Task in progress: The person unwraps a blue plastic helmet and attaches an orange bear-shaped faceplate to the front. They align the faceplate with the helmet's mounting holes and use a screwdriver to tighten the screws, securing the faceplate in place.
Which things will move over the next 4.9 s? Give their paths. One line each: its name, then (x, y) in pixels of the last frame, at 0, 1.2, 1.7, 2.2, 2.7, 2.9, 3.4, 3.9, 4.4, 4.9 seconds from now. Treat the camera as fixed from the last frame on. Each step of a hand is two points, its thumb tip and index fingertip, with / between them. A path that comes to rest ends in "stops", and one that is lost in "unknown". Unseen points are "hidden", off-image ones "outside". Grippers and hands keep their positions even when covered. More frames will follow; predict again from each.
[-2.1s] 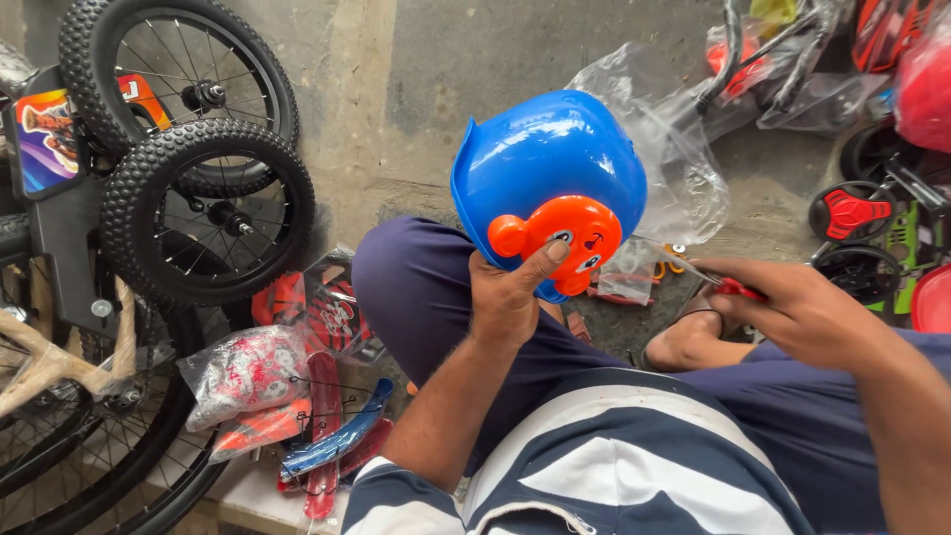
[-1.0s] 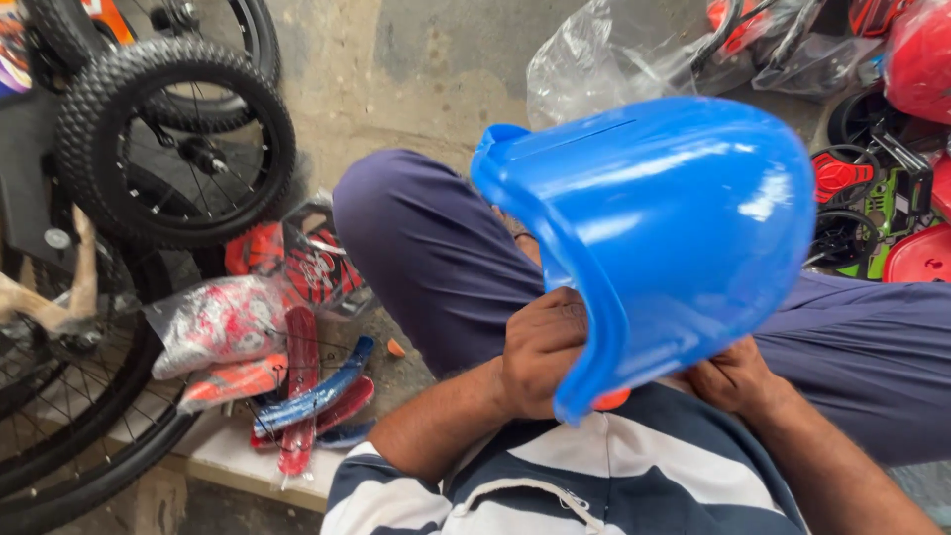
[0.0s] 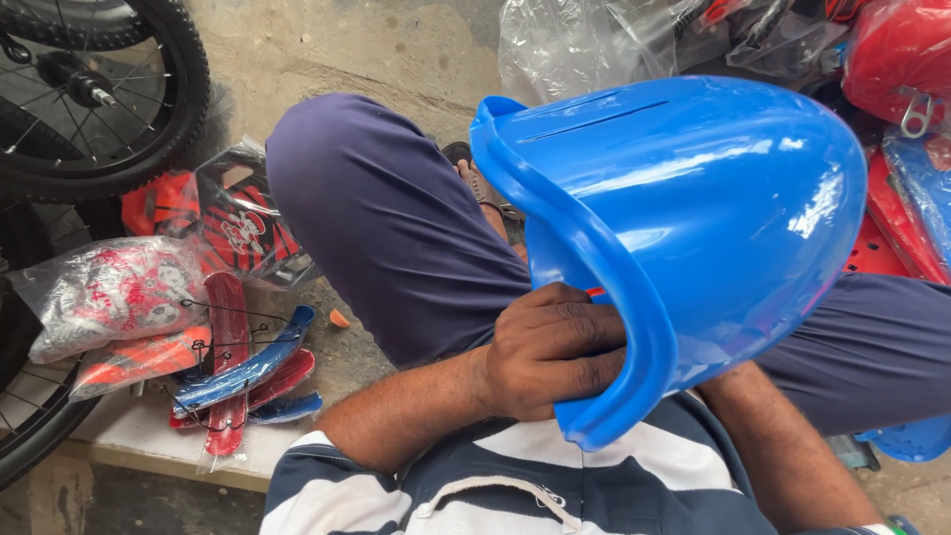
blue plastic helmet shell: (676, 238) (659, 239) (654, 228) (638, 219) (585, 261) (583, 256) (589, 259) (578, 230) (560, 172) (566, 206)
orange bear faceplate: hidden hidden hidden (608, 363) hidden hidden hidden hidden (572, 315) (603, 332)
red-handled screwdriver: hidden hidden (741, 370) (719, 385) (735, 351) (682, 375) (698, 378) (731, 342) (648, 369) (647, 375)
left hand: (638, 387)/(646, 360) (648, 374)/(649, 347) (638, 366)/(638, 336) (627, 331)/(622, 320) (575, 346)/(565, 332) (559, 331)/(531, 342) (562, 342)/(536, 341) (581, 350)/(574, 314) (570, 335)/(561, 294) (569, 356)/(555, 332)
right hand: (631, 298)/(623, 271) (638, 342)/(641, 301) (667, 323)/(715, 303) (646, 319)/(699, 309) (689, 319)/(764, 245) (669, 326)/(683, 306) (688, 359)/(707, 316) (639, 332)/(704, 248) (578, 314)/(627, 278) (588, 314)/(632, 313)

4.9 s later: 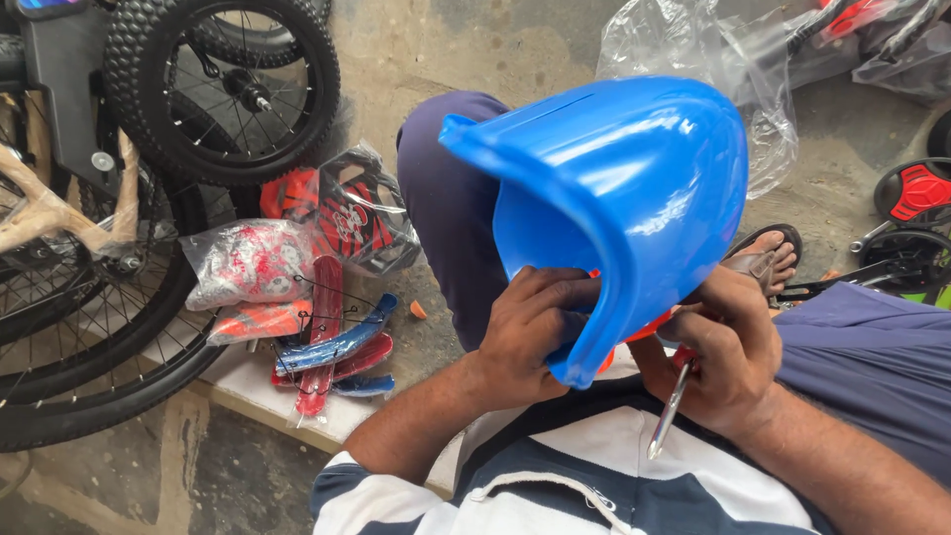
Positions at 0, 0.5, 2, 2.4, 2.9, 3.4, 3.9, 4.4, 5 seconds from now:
blue plastic helmet shell: (612, 208) (621, 218) (622, 221) (599, 218) (627, 225) (625, 222) (643, 219) (634, 221) (611, 214)
orange bear faceplate: (639, 333) hidden (603, 337) (608, 335) (612, 341) (603, 343) (615, 336) (608, 340) (622, 320)
red-handled screwdriver: (681, 379) (664, 376) (672, 388) (670, 391) (662, 401) (656, 400) (679, 390) (675, 390) (696, 358)
left hand: (604, 353)/(590, 327) (614, 362)/(586, 330) (596, 364)/(610, 326) (587, 349)/(601, 300) (598, 343)/(616, 314) (610, 344)/(620, 313) (610, 342)/(617, 317) (610, 343)/(614, 318) (618, 340)/(624, 303)
right hand: (628, 316)/(668, 314) (634, 327)/(653, 313) (624, 349)/(664, 327) (640, 342)/(668, 333) (639, 341)/(669, 334) (634, 340)/(659, 329) (643, 331)/(670, 322) (637, 326)/(662, 315) (632, 313)/(682, 282)

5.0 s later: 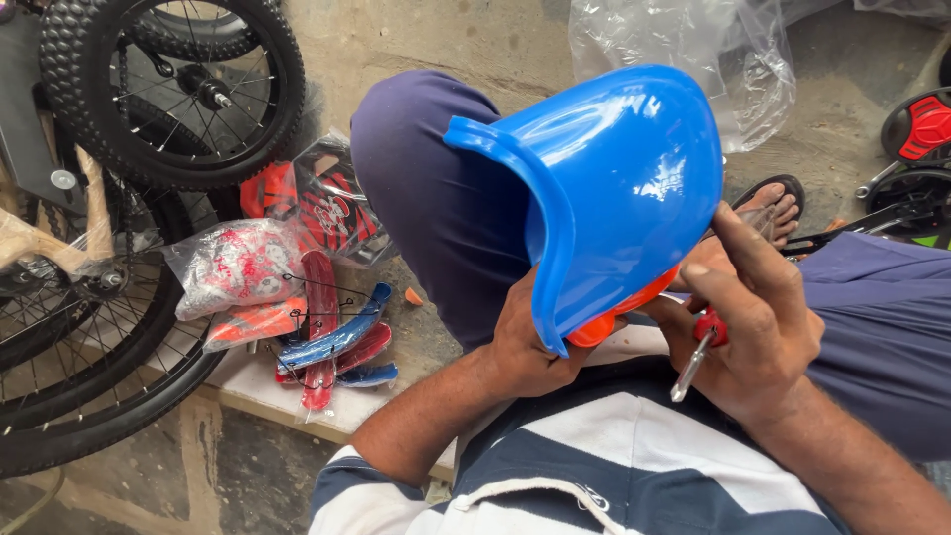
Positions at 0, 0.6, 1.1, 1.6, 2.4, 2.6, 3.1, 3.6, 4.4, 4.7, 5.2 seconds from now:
blue plastic helmet shell: (602, 193) (607, 135) (614, 154) (621, 140) (631, 120) (648, 137) (695, 135) (728, 138) (630, 128) (633, 191) (639, 187)
orange bear faceplate: (621, 308) (631, 244) (627, 252) (663, 225) hidden hidden hidden hidden (739, 164) (735, 204) (766, 204)
red-handled screwdriver: (703, 345) (790, 282) (753, 201) (773, 191) (692, 278) (688, 278) (702, 282) (701, 295) (797, 248) (792, 274) (769, 263)
left hand: (619, 327)/(622, 289) (624, 289)/(633, 249) (610, 269)/(619, 209) (644, 309)/(650, 196) (700, 297)/(721, 174) (678, 299)/(673, 177) (579, 317)/(567, 307) (602, 262)/(545, 174) (677, 253)/(696, 200) (688, 291)/(710, 222) (715, 267)/(728, 194)
right hand: (632, 298)/(683, 264) (679, 279)/(758, 192) (671, 254)/(722, 123) (710, 200)/(742, 108) (699, 238)/(686, 197) (684, 231)/(686, 212) (705, 228)/(707, 211) (716, 243)/(706, 225) (739, 238)/(765, 175) (711, 267)/(766, 209) (755, 233)/(776, 184)

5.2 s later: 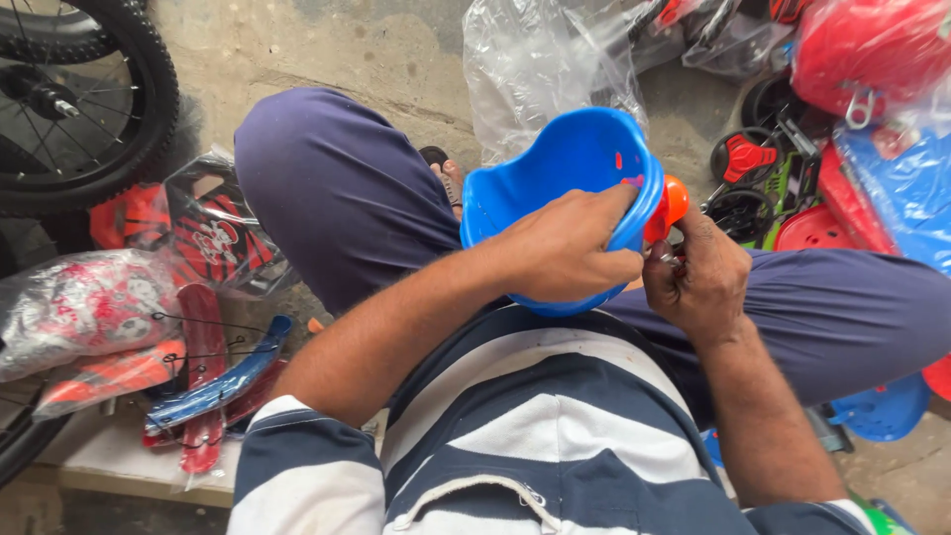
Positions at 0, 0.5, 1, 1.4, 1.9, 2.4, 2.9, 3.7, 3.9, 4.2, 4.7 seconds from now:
blue plastic helmet shell: (562, 193) (559, 177) (562, 172) (561, 170) (572, 200) (582, 207) (581, 210) (575, 215) stops
orange bear faceplate: (667, 207) (664, 197) (662, 198) (662, 184) (656, 189) (652, 190) (652, 188) (644, 190) (643, 189) (641, 192) (637, 197)
red-handled screwdriver: (672, 260) (669, 239) (677, 236) (676, 225) (677, 217) (656, 200) stops
left hand: (633, 261)/(637, 198) (620, 267)/(616, 221) (622, 261)/(623, 217) (621, 257)/(629, 209) (615, 253)/(612, 221) (614, 253)/(623, 219) (613, 252)/(628, 215) (610, 259)/(624, 197) (608, 258)/(621, 201) (614, 259)/(626, 199) (612, 262)/(618, 209)
right hand: (659, 235)/(673, 191) (656, 224)/(677, 181) (657, 215)/(673, 181) (654, 204)/(678, 177) (666, 210)/(668, 173) (665, 217)/(665, 171) (660, 202)/(664, 178) (662, 211)/(663, 186) (659, 207)/(660, 187) (648, 204)/(654, 186) (644, 206)/(648, 193)

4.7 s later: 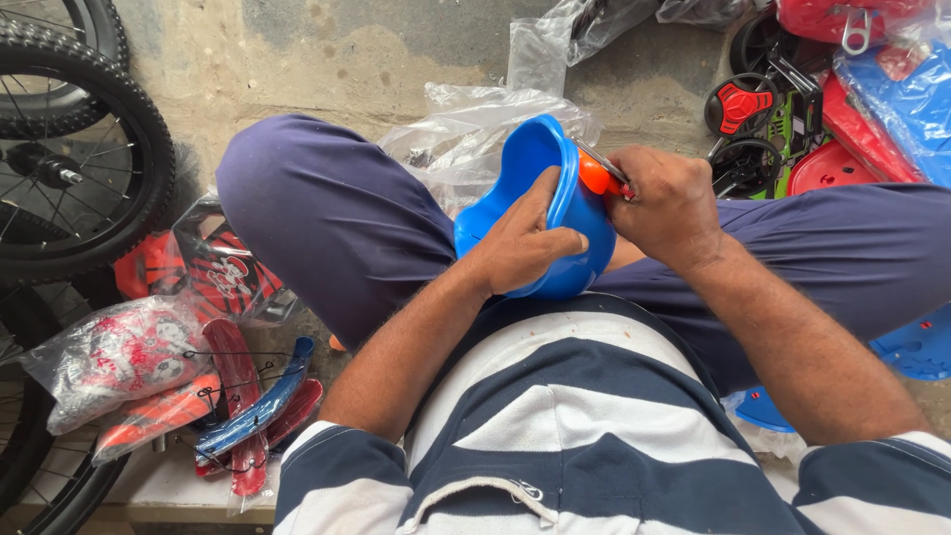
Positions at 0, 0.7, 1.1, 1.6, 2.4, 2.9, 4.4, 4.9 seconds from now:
blue plastic helmet shell: (535, 205) (526, 207) (533, 202) (508, 202) (546, 192) (545, 196) (560, 204) (578, 209)
orange bear faceplate: (597, 174) (583, 179) (586, 177) (598, 239) hidden hidden hidden hidden
red-handled screwdriver: (618, 180) (630, 195) (645, 207) (665, 216) (610, 336) (616, 327) (629, 362) (620, 391)
left hand: (581, 243)/(582, 189) (576, 243)/(578, 180) (574, 262)/(574, 187) (539, 335)/(574, 253) (530, 348)/(551, 308) (531, 357)/(558, 266) (544, 304)/(558, 266) (566, 307)/(567, 286)
right hand: (608, 182)/(609, 167) (609, 211)/(600, 171) (620, 220)/(612, 184) (617, 239)/(626, 185) (600, 282)/(595, 268) (610, 263)/(595, 256) (618, 299)/(603, 298) (605, 310)/(597, 322)

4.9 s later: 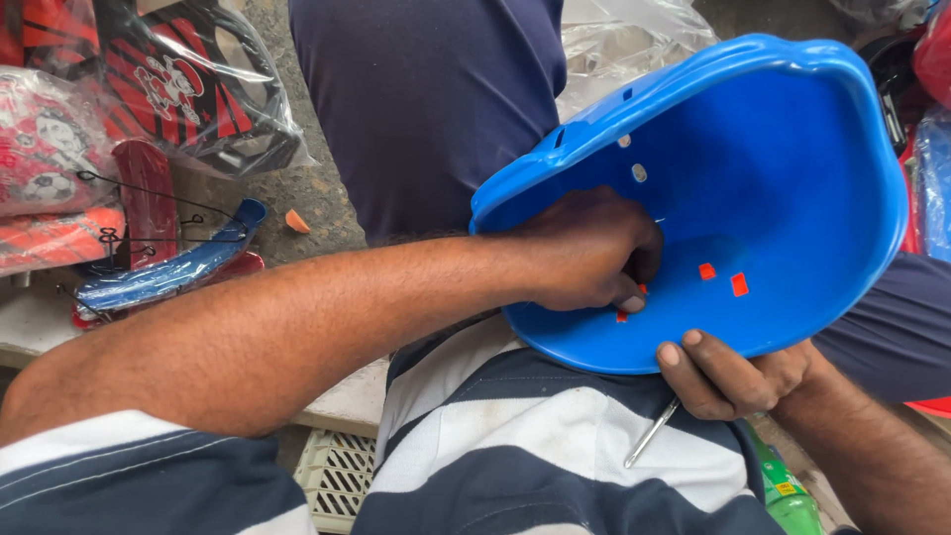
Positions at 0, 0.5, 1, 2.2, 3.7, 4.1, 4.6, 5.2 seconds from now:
blue plastic helmet shell: (698, 205) (699, 219) (709, 214) (706, 234) (762, 140) (822, 141) (850, 151) (851, 165)
red-handled screwdriver: (661, 419) (663, 425) (676, 419) hidden (768, 290) (733, 314) (770, 338) (709, 321)
left hand: (637, 310)/(641, 285) (637, 286)/(645, 287) (645, 302)/(650, 277) (643, 322)/(642, 313) (670, 315)/(619, 165) (651, 233)/(659, 202) (662, 229)/(672, 202) (682, 240)/(697, 162)
right hand: (663, 324)/(669, 340) (670, 339)/(669, 348) (700, 348)/(705, 347) (643, 310)/(683, 247) (743, 265)/(749, 237) (718, 270)/(716, 265) (732, 291)/(762, 279) (700, 277)/(727, 255)

